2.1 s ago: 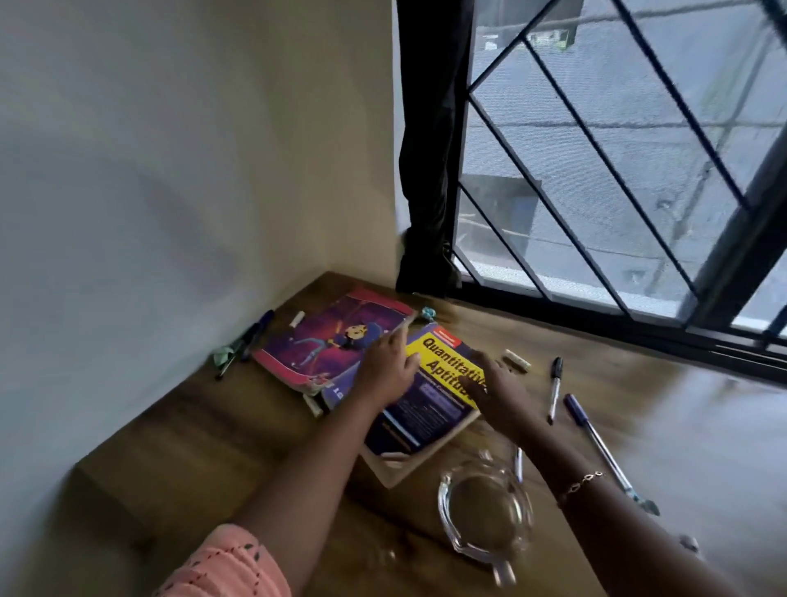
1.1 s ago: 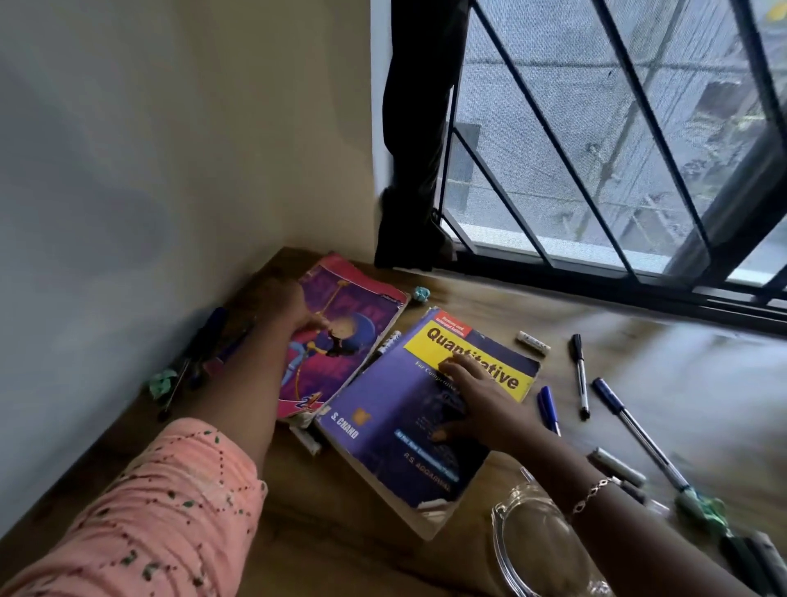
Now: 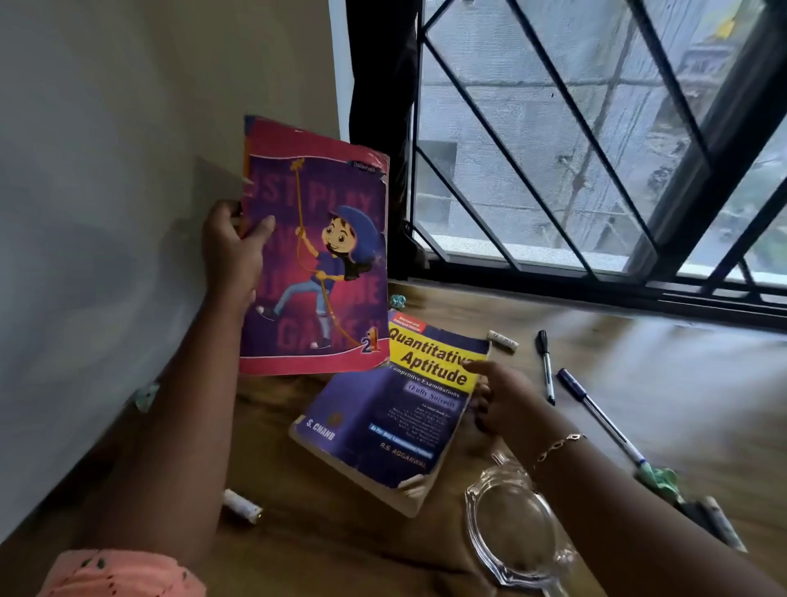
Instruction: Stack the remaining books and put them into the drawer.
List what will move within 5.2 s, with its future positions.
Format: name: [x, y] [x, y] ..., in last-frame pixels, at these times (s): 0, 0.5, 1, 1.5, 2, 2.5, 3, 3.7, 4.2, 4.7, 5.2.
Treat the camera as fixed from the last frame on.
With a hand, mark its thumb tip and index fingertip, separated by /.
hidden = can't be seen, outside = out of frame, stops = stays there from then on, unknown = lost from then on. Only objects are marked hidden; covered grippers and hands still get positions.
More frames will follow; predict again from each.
pink cartoon-cover book: [315, 250] [316, 285] [324, 299] [320, 310] [346, 379] [335, 408] [353, 488] [360, 481] [475, 506] outside outside
purple Quantitative Aptitude book: [396, 406] [385, 416] [383, 415] [431, 384] [523, 337] [453, 351] [372, 388] [373, 361] [459, 359] [691, 455] outside
left hand: [270, 218]/[260, 209] [269, 267]/[260, 258] [274, 276]/[267, 268] [271, 286]/[269, 279] [306, 349]/[299, 346] [322, 356]/[314, 351] [324, 336]/[302, 353] [327, 325]/[302, 318] [419, 317]/[398, 313] [745, 439]/[699, 425] outside
right hand: [460, 372]/[468, 374] [422, 377]/[440, 379] [431, 372]/[433, 368] [471, 331]/[475, 322] [560, 273]/[561, 264] [474, 299]/[476, 294] [406, 343]/[406, 340] [409, 323]/[409, 315] [513, 341]/[495, 329] outside outside

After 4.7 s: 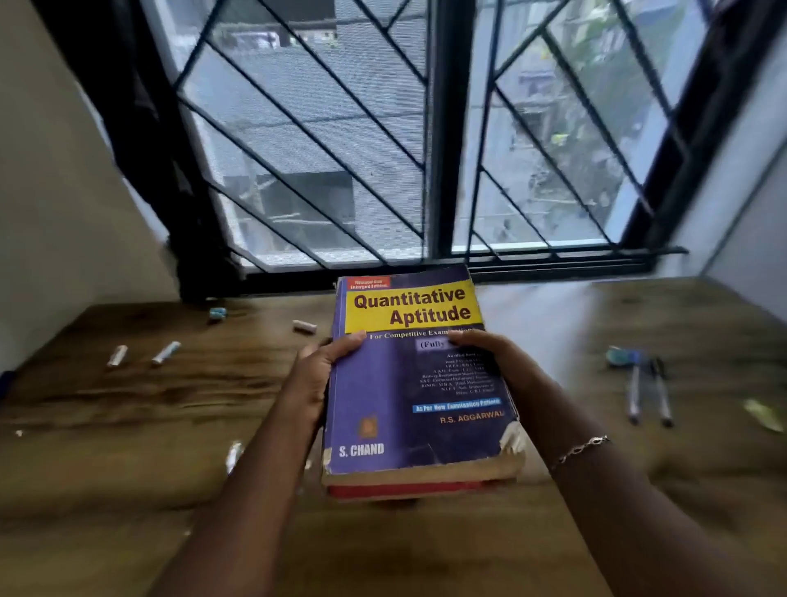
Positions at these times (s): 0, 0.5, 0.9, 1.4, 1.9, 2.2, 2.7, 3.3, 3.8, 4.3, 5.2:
pink cartoon-cover book: [412, 490] [740, 571] outside outside outside outside stops
purple Quantitative Aptitude book: [416, 373] [704, 427] outside outside outside outside stops
small thick dark book: hidden outside outside outside outside outside outside outside [752, 424] [759, 436] outside
left hand: [374, 340]/[375, 343] [619, 374]/[614, 376] [725, 412]/[690, 406] [738, 431]/[688, 408] [733, 404]/[669, 398] outside outside outside [732, 398]/[710, 409] [739, 426]/[693, 423] outside/[783, 454]
right hand: [455, 342]/[446, 347] [735, 390]/[732, 396] outside outside outside outside outside outside outside/[763, 413] outside/[786, 402] outside

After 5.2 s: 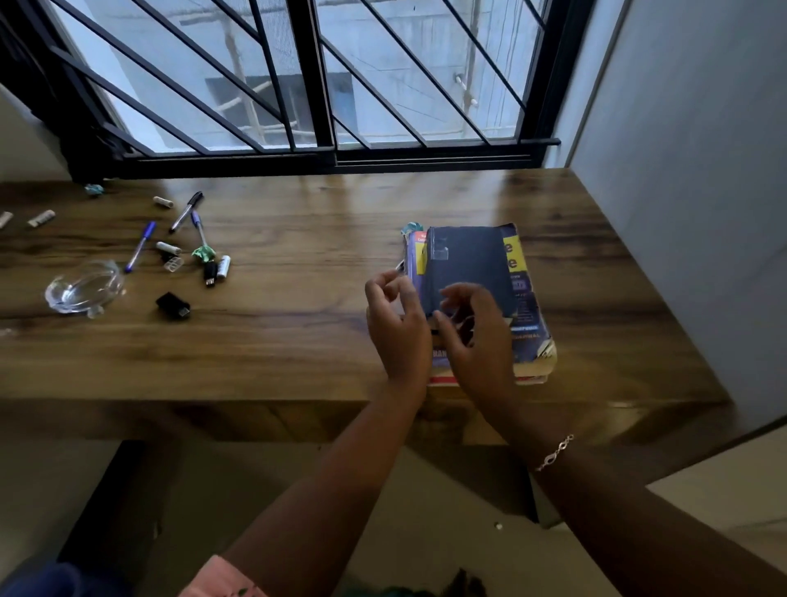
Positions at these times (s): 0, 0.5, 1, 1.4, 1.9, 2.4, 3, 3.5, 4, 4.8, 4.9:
wooden desk drawer: [443, 421] [443, 421] [405, 421] [410, 453] [412, 507] [417, 563] [422, 589] [434, 548] stops
left hand: [403, 284]/[400, 278] [360, 437]/[385, 441] [318, 437]/[361, 426] [309, 485]/[348, 467] [296, 587]/[339, 543] outside outside outside outside [403, 333]/[395, 351] [405, 315]/[392, 330]
right hand: [435, 318]/[439, 301] [422, 446]/[417, 444] [417, 453]/[417, 439] [418, 499]/[419, 485] outside/[417, 592] outside outside outside outside [545, 383]/[570, 349] [553, 352]/[574, 335]

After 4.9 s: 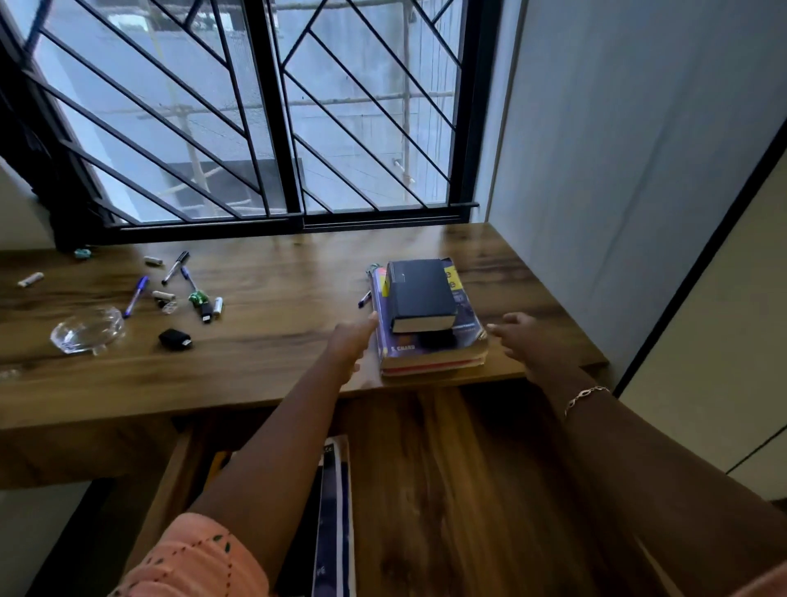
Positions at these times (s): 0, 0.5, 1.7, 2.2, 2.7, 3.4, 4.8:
pink cartoon-cover book: [433, 367] [433, 367] [458, 415] [499, 593] outside hidden hidden
purple Quantitative Aptitude book: [428, 336] [428, 336] [456, 361] [481, 499] [520, 552] [510, 555] [509, 454]
small thick dark book: [421, 295] [421, 295] [444, 302] [467, 429] [513, 500] [532, 505] [512, 413]
wooden desk drawer: [424, 523] [424, 523] [424, 523] [424, 523] [424, 523] [424, 523] outside
left hand: [378, 312]/[368, 331] [385, 293]/[384, 323] [424, 316]/[412, 322] [454, 463]/[412, 451] [505, 530]/[462, 522] [516, 526]/[454, 504] outside/[361, 571]
right hand: [482, 329]/[496, 320] [468, 291]/[467, 308] [481, 308]/[470, 315] [508, 446]/[497, 444] [545, 521]/[540, 518] [506, 489]/[516, 445] outside/[390, 593]

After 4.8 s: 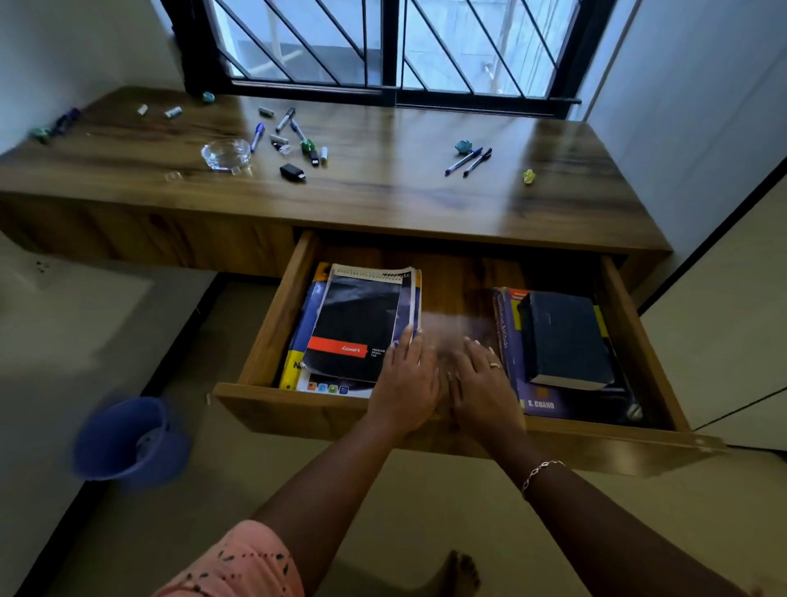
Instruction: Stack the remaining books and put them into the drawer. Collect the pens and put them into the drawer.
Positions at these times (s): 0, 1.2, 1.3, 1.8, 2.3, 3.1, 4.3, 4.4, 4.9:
wooden desk drawer: [453, 388] [458, 281] [460, 275] [463, 248] [467, 245] [474, 224] stops
left hand: [440, 366]/[431, 334] [439, 255]/[433, 239] [439, 246]/[433, 230] [443, 223]/[435, 214] [430, 247]/[437, 206] [434, 243]/[435, 201] [444, 161]/[441, 160] [447, 159]/[445, 160] [440, 157]/[447, 151]
right hand: [446, 371]/[451, 349] [448, 245]/[451, 240] [447, 239]/[451, 233] [442, 229]/[446, 223] [442, 235]/[443, 222] [435, 242]/[435, 225] [481, 154]/[493, 152] [485, 152]/[498, 154] [467, 150]/[475, 160]

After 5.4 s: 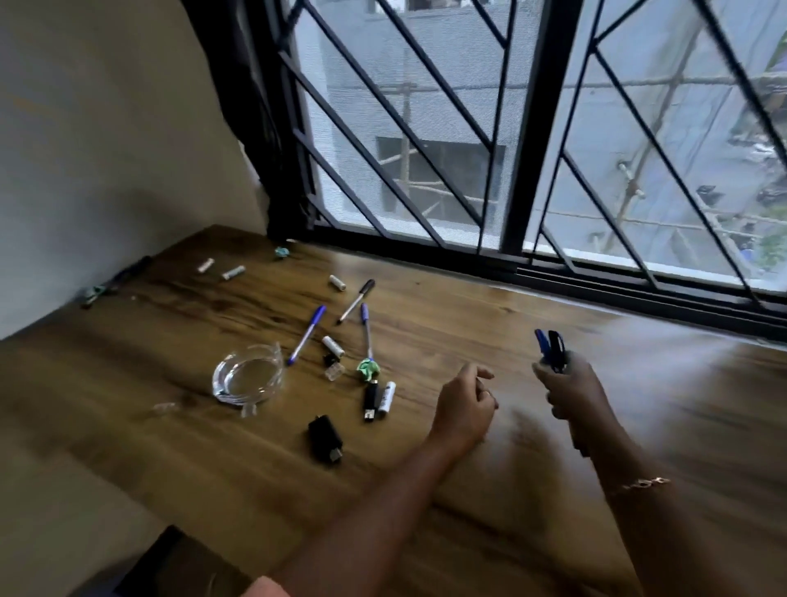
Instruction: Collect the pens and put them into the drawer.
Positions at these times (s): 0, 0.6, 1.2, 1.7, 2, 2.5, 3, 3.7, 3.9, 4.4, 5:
black-capped pen: [559, 357] [375, 303] [406, 283] [482, 372] [562, 469] [615, 572] outside outside stops
blue-capped pen: [546, 351] [366, 302] [392, 277] [470, 361] [543, 455] [614, 557] outside stops
blue-capped pen: [366, 332] [364, 332] [392, 277] [466, 371] [533, 449] [590, 545] [588, 596] outside stops
left hand: [478, 392]/[491, 376] [337, 349]/[346, 335] [333, 342]/[343, 329] [408, 364]/[421, 354] [492, 433]/[502, 426] [585, 561]/[574, 536] [592, 564]/[581, 527] outside outside outside outside
right hand: [533, 362]/[537, 360] [361, 323]/[379, 323] [391, 291]/[393, 283] [451, 369]/[469, 368] [534, 470]/[522, 463] [602, 578]/[608, 558] [637, 565]/[645, 534] outside outside outside outside

